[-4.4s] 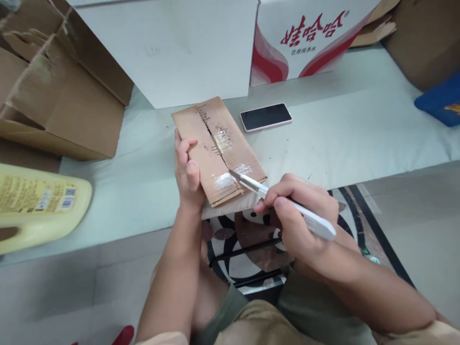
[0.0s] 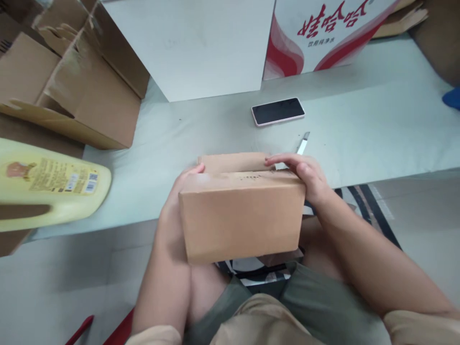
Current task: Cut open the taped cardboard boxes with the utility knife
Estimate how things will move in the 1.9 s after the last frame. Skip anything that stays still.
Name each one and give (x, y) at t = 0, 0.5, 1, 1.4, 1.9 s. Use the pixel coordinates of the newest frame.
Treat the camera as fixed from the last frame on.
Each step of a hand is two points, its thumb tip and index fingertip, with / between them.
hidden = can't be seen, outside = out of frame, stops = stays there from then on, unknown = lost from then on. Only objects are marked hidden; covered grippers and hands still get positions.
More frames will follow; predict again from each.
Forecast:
small taped cardboard box: (241, 211) (245, 193) (248, 203) (248, 197) (213, 158)
left hand: (205, 168)/(226, 174) (208, 154)/(224, 170) (187, 161)/(220, 150) (195, 160)/(214, 154) (147, 149)/(173, 143)
right hand: (297, 162)/(269, 166) (296, 149)/(281, 139) (296, 146)/(286, 135) (298, 144)/(291, 133) (267, 169)/(269, 139)

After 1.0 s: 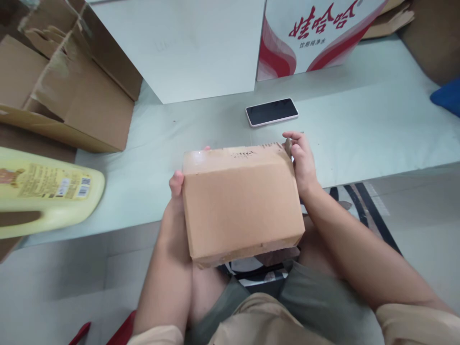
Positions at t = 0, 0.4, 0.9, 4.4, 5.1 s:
small taped cardboard box: (243, 204) (243, 199) (206, 161) hidden hidden
left hand: (179, 164)/(213, 152) (188, 163)/(207, 157) (139, 153)/(166, 146) (170, 141)/(194, 142) (115, 171)/(113, 174)
right hand: (289, 146)/(279, 136) (291, 145)/(284, 133) (261, 170)/(262, 140) (424, 20)/(421, 30) (110, 132)/(106, 135)

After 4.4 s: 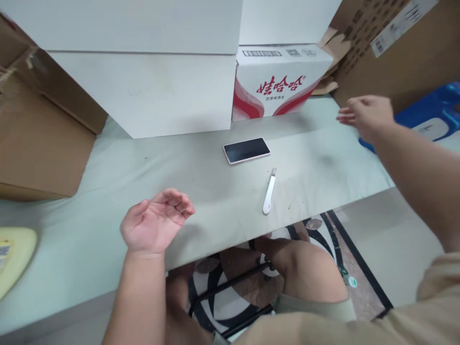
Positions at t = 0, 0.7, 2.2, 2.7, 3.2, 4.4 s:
taped cardboard box with black print: (40, 139) (40, 139) (209, 215) (160, 181) (207, 197) (212, 206)
left hand: (144, 200)/(172, 196) (61, 252)/(57, 252) unknown
right hand: (349, 97)/(349, 103) (62, 194)/(55, 195) (256, 239)/(235, 233) (240, 230)/(214, 218) (243, 228)/(232, 220) (273, 196)/(263, 189)

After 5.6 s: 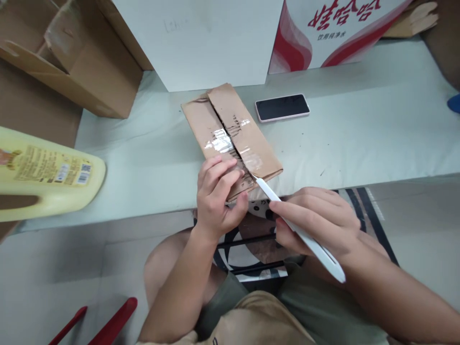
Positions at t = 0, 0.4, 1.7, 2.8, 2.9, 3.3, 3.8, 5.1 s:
white utility knife: (298, 228) (275, 222) (317, 183) (305, 157) stops
taped cardboard box with black print: (231, 142) (231, 141) (236, 137) (245, 144) (251, 141) (255, 134) (269, 145) (226, 168)
left hand: (246, 191)/(244, 175) (247, 191)/(246, 176) (244, 189)/(220, 157) (186, 165)/(186, 163) (189, 162)/(196, 166) (196, 170)/(194, 155) (226, 182)/(216, 159) (148, 150)/(172, 151)
right hand: (279, 214)/(268, 214) (261, 212)/(254, 207) (286, 184)/(287, 170) (276, 169)/(272, 145) (270, 187)/(264, 155) (264, 189)/(256, 174) (268, 198)/(259, 192) (299, 151)/(289, 148)

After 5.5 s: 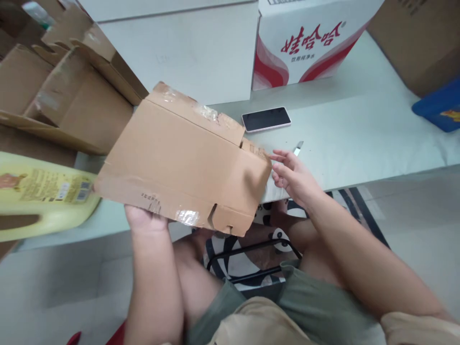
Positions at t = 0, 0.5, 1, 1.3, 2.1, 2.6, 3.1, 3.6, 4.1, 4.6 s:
taped cardboard box with black print: (183, 161) (247, 111) outside hidden hidden hidden hidden hidden hidden hidden
smartphone in a pale case: (266, 119) (266, 119) (266, 119) (266, 119) (245, 118) (251, 120) (255, 120) (256, 120) stops
left hand: (125, 171)/(149, 162) (126, 184)/(132, 173) (131, 180)/(140, 174) (130, 180)/(141, 173) (135, 173)/(145, 172) (137, 169)/(147, 168) (127, 174)/(142, 169) (131, 171)/(144, 170) stops
right hand: (271, 160)/(273, 152) (313, 158)/(309, 164) (448, 65)/(440, 77) (314, 110)/(321, 104) (271, 132)/(260, 112) (276, 136)/(270, 112) (276, 136)/(271, 111) (275, 135)/(270, 109) (275, 134)/(270, 110) (275, 135)/(269, 107)

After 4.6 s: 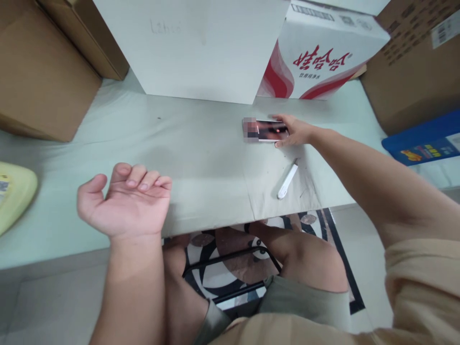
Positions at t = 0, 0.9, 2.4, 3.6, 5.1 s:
open brown cardboard box: (43, 81) (43, 81) (43, 81) (243, 179) (170, 121)
smartphone in a pale case: (265, 130) (266, 132) (241, 119) (254, 118) (254, 118)
left hand: (95, 175)/(117, 177) (54, 183)/(70, 190) (43, 179)/(53, 188) outside (156, 158)/(170, 162)
right hand: (274, 148)/(270, 118) (268, 146)/(261, 121) (233, 134)/(223, 114) (240, 226)/(240, 244) (255, 206)/(236, 171)

